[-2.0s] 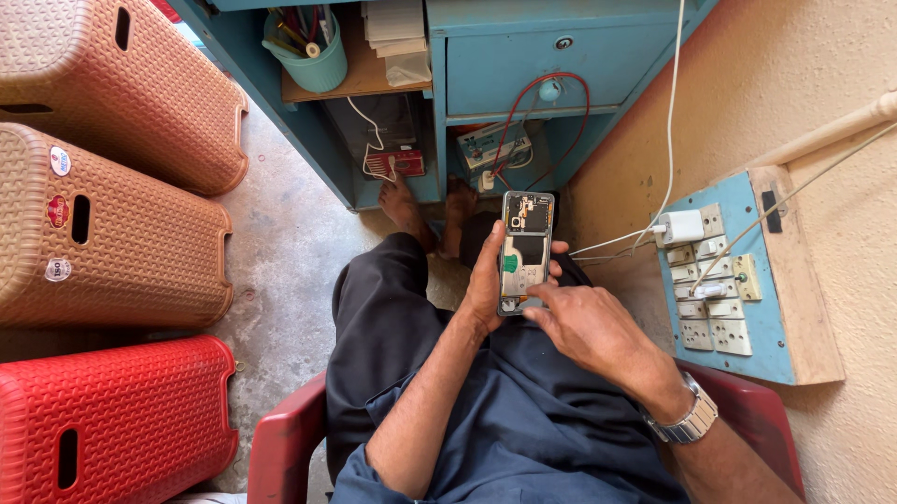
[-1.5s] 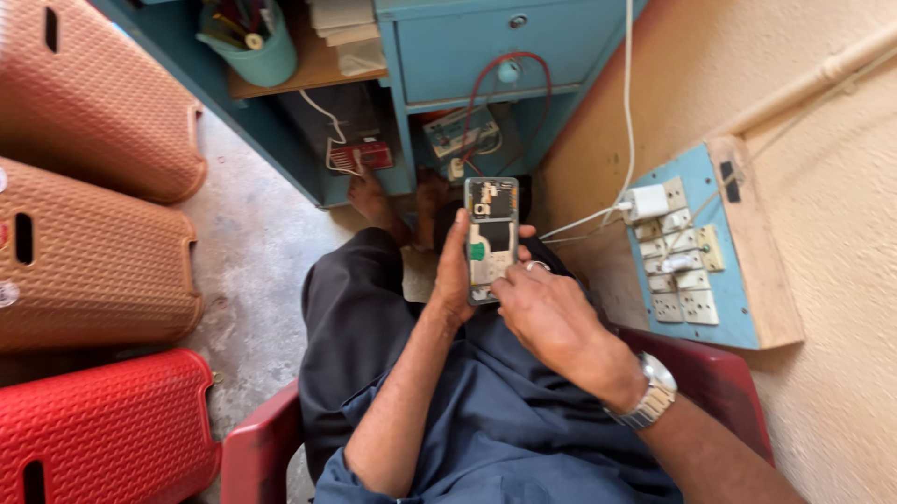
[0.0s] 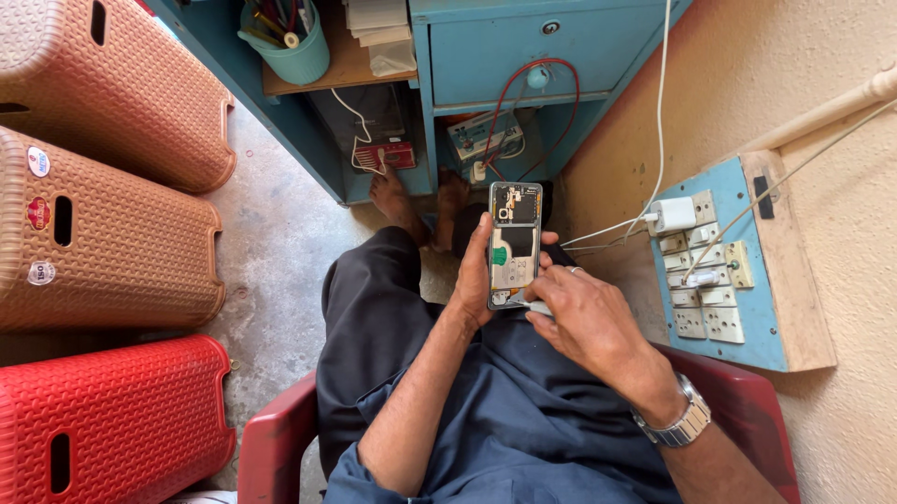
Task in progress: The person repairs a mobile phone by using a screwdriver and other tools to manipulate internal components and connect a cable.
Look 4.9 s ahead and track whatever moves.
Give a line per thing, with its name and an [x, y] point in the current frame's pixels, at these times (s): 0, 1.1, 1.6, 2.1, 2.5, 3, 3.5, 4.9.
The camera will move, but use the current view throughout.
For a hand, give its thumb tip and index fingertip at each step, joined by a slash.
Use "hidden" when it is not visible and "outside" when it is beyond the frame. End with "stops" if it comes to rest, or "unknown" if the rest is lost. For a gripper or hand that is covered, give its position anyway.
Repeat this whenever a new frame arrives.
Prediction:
small silver screwdriver with black cap: [538, 307] hidden hidden hidden [567, 295] [580, 314] [577, 310] [547, 309]
left hand: [479, 212]/[548, 233] [488, 203]/[543, 211] [483, 206]/[540, 214] [483, 211]/[542, 218] [483, 209]/[549, 224] [479, 216]/[541, 224] [480, 218]/[542, 224] [486, 221]/[554, 240]

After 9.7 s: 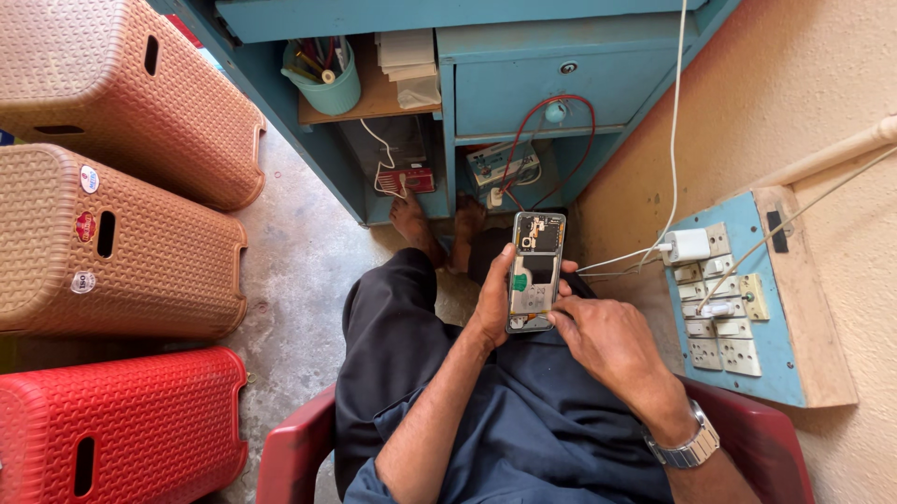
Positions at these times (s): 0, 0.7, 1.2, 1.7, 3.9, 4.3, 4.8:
small silver screwdriver with black cap: [559, 318] [575, 323] [576, 323] [567, 322] outside [583, 339] [584, 333]
right hand: [550, 321]/[558, 312] [559, 318]/[567, 310] [555, 322]/[563, 311] [555, 327]/[560, 305] [557, 66]/[560, 45] [572, 342]/[581, 321] [566, 334]/[576, 321]

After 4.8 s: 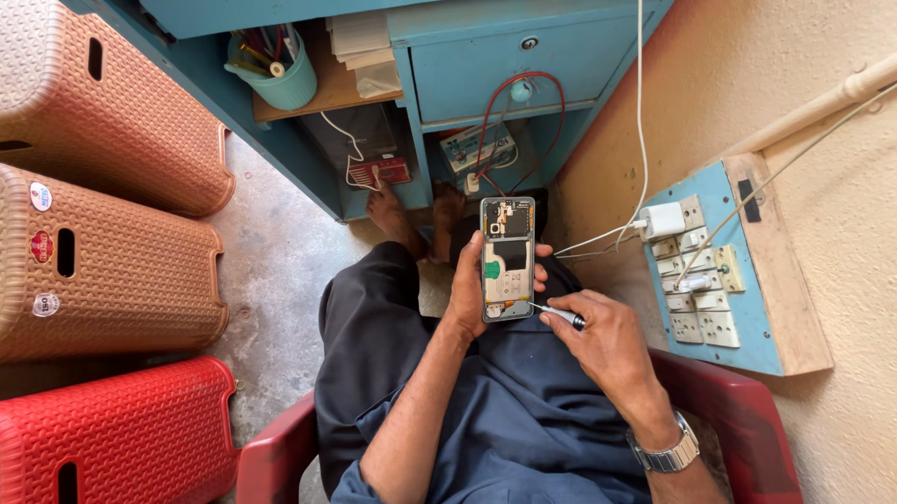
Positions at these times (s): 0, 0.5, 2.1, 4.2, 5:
small silver screwdriver with black cap: [562, 315] [549, 312] [546, 305] outside [562, 324]
right hand: [544, 318]/[554, 304] [534, 316]/[544, 302] [538, 312]/[543, 277] [478, 22]/outside [549, 326]/[550, 308]

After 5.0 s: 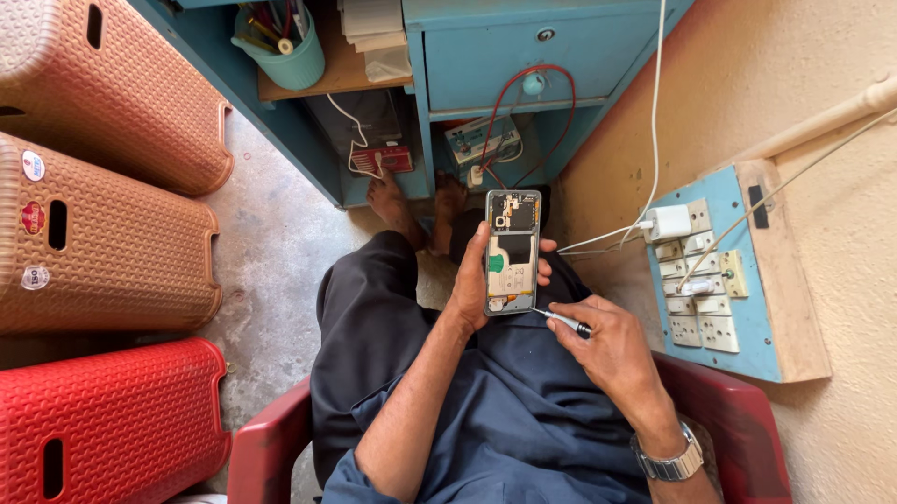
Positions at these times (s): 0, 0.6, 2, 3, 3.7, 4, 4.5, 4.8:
small silver screwdriver with black cap: [565, 321] [556, 316] [558, 317] hidden outside [561, 244] [555, 318] [544, 319]

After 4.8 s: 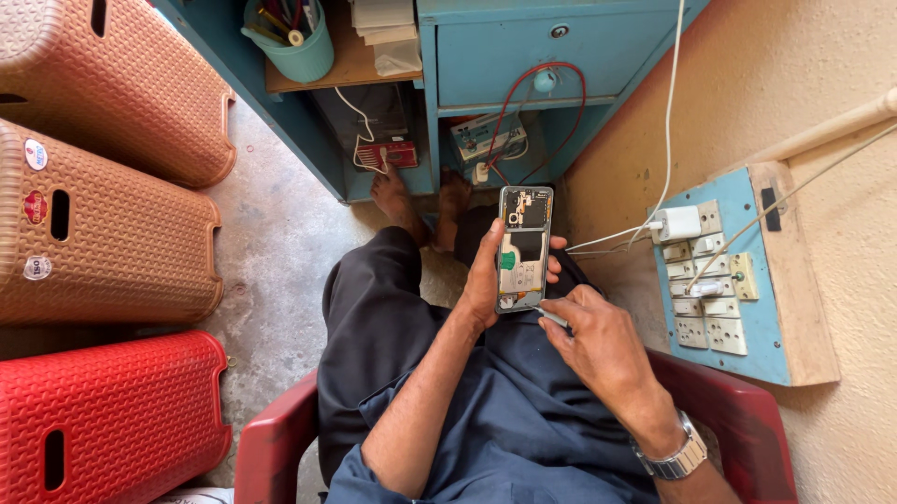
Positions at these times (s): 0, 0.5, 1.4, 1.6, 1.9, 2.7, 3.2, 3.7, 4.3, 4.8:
right hand: [544, 323]/[545, 304] [543, 323]/[548, 303] [542, 318]/[553, 302] [542, 318]/[551, 304] [541, 321]/[547, 305] [540, 324]/[543, 308] [540, 322]/[539, 288] [541, 320]/[541, 286] [538, 320]/[544, 288] [552, 327]/[555, 308]

